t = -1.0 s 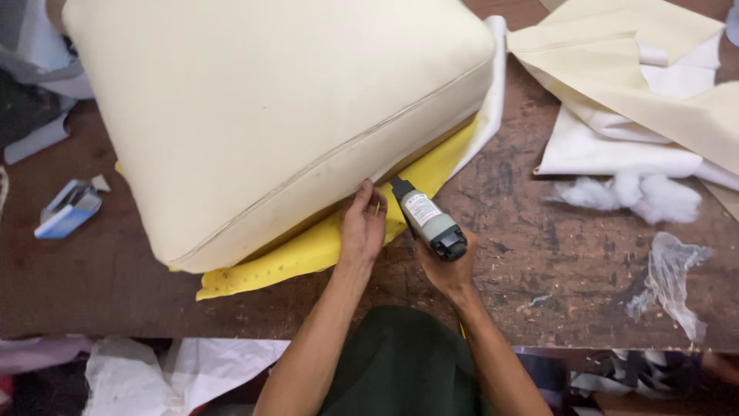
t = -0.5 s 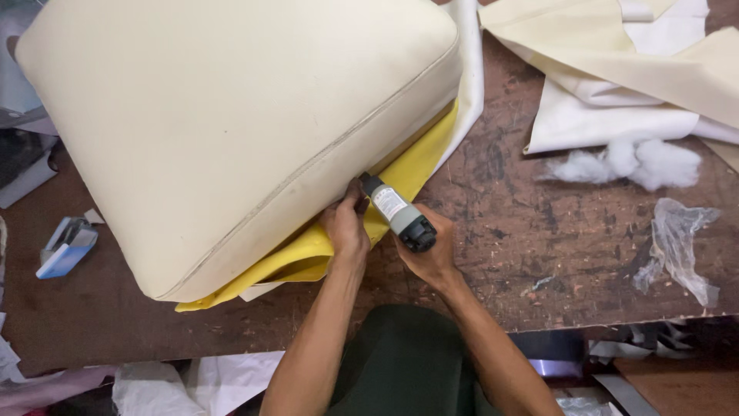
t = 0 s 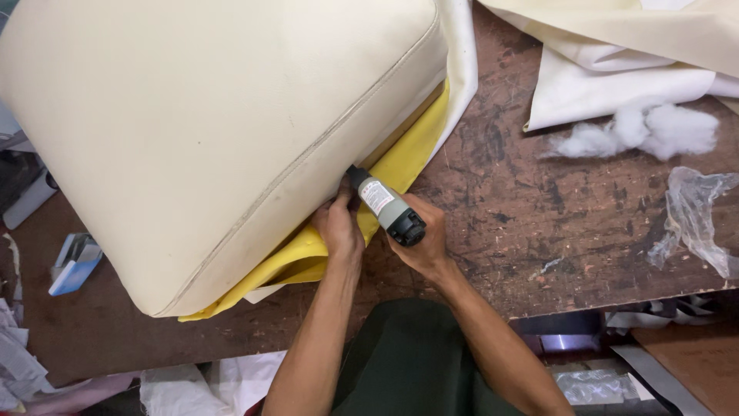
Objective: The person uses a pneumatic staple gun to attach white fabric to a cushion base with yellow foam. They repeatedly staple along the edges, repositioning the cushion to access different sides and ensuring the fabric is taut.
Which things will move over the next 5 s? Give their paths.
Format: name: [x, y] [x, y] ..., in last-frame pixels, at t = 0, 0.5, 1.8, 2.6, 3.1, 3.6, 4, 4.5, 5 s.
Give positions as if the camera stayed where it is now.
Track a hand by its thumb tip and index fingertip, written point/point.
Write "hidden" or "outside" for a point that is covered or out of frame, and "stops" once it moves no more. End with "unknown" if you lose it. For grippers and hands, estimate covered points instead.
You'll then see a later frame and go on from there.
grey and black pneumatic staple gun: [385, 207] [383, 205] [369, 224] [397, 220] [384, 235] [370, 236] [364, 236] [347, 234] [344, 232]
cream cushion with yellow foam edging: [231, 133] [232, 133] [236, 135] [239, 132] [246, 126] [247, 136] [242, 138] [231, 139] [230, 138]
left hand: [346, 182]/[338, 172] [344, 184]/[338, 173] [325, 196]/[318, 191] [344, 248]/[316, 226] [301, 218]/[309, 205] [307, 216]/[311, 205] [318, 205]/[317, 200] [308, 206]/[306, 200] [302, 212]/[299, 203]
right hand: [389, 220]/[386, 194] [386, 221]/[384, 191] [373, 236]/[368, 205] [394, 240]/[400, 228] [384, 251]/[386, 240] [368, 249]/[372, 240] [363, 250]/[367, 239] [353, 249]/[348, 222] [350, 249]/[347, 221]

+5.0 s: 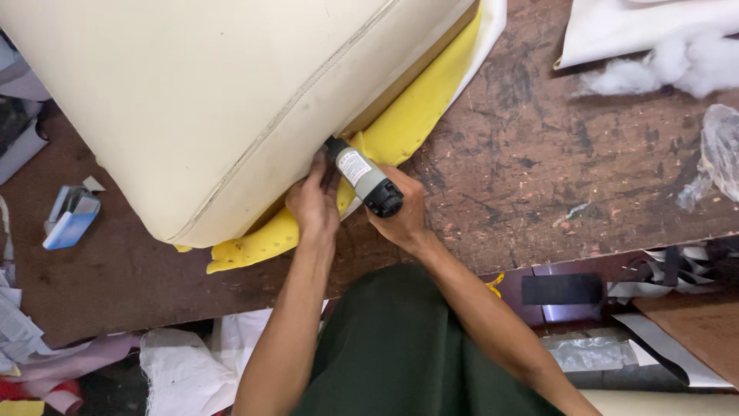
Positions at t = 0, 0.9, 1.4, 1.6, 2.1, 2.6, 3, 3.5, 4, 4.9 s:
grey and black pneumatic staple gun: [363, 177] [347, 193] [339, 225] [333, 216] [330, 210] [314, 232] [312, 230] [297, 249] stops
cream cushion with yellow foam edging: [240, 76] [231, 89] [231, 89] [226, 94] [229, 96] [226, 96] [230, 100] [229, 103] [231, 102] [252, 110]
left hand: [315, 161]/[311, 153] [299, 177]/[299, 170] [294, 182]/[296, 177] [297, 185]/[295, 175] [296, 186]/[297, 174] [279, 200]/[282, 193] [282, 201]/[288, 193] [280, 215]/[291, 205] [280, 215]/[289, 204] [285, 209]/[301, 198]
right hand: [369, 195]/[366, 164] [350, 211]/[347, 180] [346, 236]/[341, 209] [339, 231]/[334, 202] [335, 227]/[330, 196] [319, 242]/[314, 213] [314, 240]/[312, 210] [302, 259]/[300, 228] [297, 258]/[298, 229] [297, 265]/[293, 242]

